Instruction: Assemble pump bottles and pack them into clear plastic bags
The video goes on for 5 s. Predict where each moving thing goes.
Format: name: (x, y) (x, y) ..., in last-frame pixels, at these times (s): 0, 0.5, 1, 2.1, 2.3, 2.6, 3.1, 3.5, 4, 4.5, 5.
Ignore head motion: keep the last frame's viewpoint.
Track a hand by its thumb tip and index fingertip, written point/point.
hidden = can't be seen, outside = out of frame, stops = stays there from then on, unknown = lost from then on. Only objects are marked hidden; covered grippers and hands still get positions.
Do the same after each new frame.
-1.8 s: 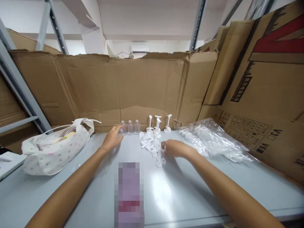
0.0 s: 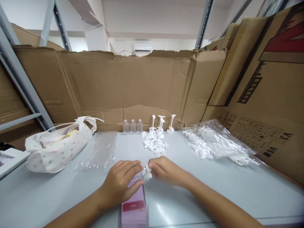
clear ribbed bottle body: (136, 177) (137, 175) (136, 176) (135, 177) (130, 166) (126, 163) (132, 151) (133, 150) (135, 152) (139, 162) (136, 170)
white nozzle cap: (148, 169) (150, 169) (149, 169) (148, 169) (144, 155) (132, 144) (115, 155) (114, 157) (115, 157) (122, 172) hidden
white pump plunger: (161, 125) (161, 125) (161, 125) (161, 125) (161, 125) (161, 126) (169, 125) (160, 142) (160, 147) (159, 150) (157, 152)
left hand: (141, 179)/(143, 169) (141, 180)/(143, 170) (141, 180)/(142, 168) (142, 184)/(143, 170) (137, 168)/(136, 156) (127, 148)/(129, 146) (130, 155)/(127, 148) (129, 156)/(124, 147) (131, 157)/(127, 148) (135, 173)/(136, 161) (143, 178)/(145, 158)
right hand: (147, 165)/(149, 175) (146, 175)/(143, 168) (147, 176)/(142, 167) (145, 174)/(146, 175) (152, 144)/(153, 149) (163, 130)/(165, 130) (166, 130)/(165, 130) (157, 144)/(158, 143) (157, 145)/(160, 150) (155, 148)/(156, 151) (152, 154)/(153, 155)

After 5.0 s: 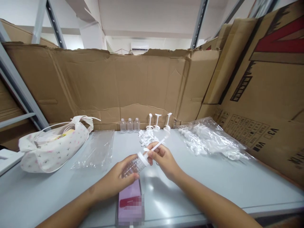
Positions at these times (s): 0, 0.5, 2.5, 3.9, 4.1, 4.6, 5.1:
clear ribbed bottle body: (133, 167) (130, 162) (154, 143) (150, 169) (151, 186) (155, 182) (156, 187)
white nozzle cap: hidden hidden (137, 149) (140, 188) hidden hidden hidden
white pump plunger: (153, 149) (147, 144) (175, 138) (163, 145) (157, 161) (167, 154) (163, 156)
clear plastic bag: (94, 151) (94, 151) hidden (147, 176) (146, 188) (151, 177) (154, 173)
left hand: (139, 174)/(141, 156) (136, 164)/(133, 155) unknown
right hand: (148, 151)/(149, 152) (161, 136)/(157, 133) (173, 136)/(176, 135) (162, 144)/(162, 140) (154, 161)/(153, 152) (180, 158)/(161, 132) (174, 187)/(143, 164)

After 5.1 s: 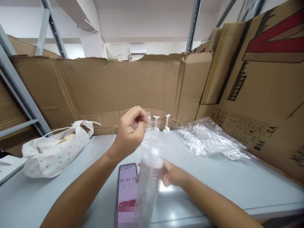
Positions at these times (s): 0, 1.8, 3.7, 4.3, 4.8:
clear ribbed bottle body: (149, 187) (164, 148) (161, 164) (162, 159) (164, 144)
white nozzle cap: hidden hidden (176, 177) (174, 173) (175, 171)
white pump plunger: (153, 156) (155, 133) (150, 154) (152, 147) (156, 136)
clear plastic bag: (149, 174) (160, 144) (156, 168) (154, 160) (153, 143)
bunch of small white plastic tips: hidden (147, 142) (147, 164) (150, 160) (154, 161)
left hand: (143, 124)/(148, 126) (144, 150)/(146, 148) (137, 136)/(136, 135) (126, 126)/(126, 123) (148, 157)/(153, 148)
right hand: (167, 186)/(139, 166) (161, 138)/(157, 136) (151, 160)/(147, 151) (152, 153)/(150, 142) (156, 145)/(156, 130)

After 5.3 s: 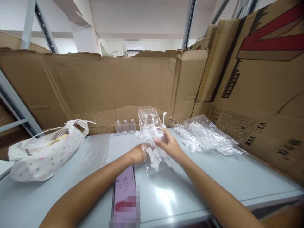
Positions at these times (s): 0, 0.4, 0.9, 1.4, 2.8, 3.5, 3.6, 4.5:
clear ribbed bottle body: (164, 141) (163, 144) (159, 150) (157, 162) (149, 177) (157, 207) (157, 205) (160, 196)
white nozzle cap: (173, 166) (174, 165) (169, 166) (171, 174) (158, 203) hidden hidden (172, 224)
white pump plunger: (156, 132) (155, 133) (150, 137) (144, 151) (143, 155) (148, 183) (148, 183) (149, 173)
clear plastic bag: (153, 141) (154, 143) (151, 149) (148, 167) (144, 176) (150, 191) (150, 191) (152, 189)
bunch of small white plastic tips: (154, 158) (155, 159) (154, 165) (157, 183) (139, 192) (145, 214) (145, 214) (149, 209)
left hand: (155, 156)/(159, 155) (145, 152)/(150, 156) (133, 139)/(136, 138) (122, 129)/(125, 128) (138, 158)/(136, 145) (130, 152)/(133, 149) (129, 152)/(131, 150) (128, 156)/(132, 157)
right hand: (154, 139)/(156, 128) (155, 139)/(156, 128) (151, 144)/(152, 134) (147, 163)/(141, 147) (146, 158)/(142, 141) (146, 153)/(143, 151) (148, 151)/(144, 147) (149, 146)/(147, 145)

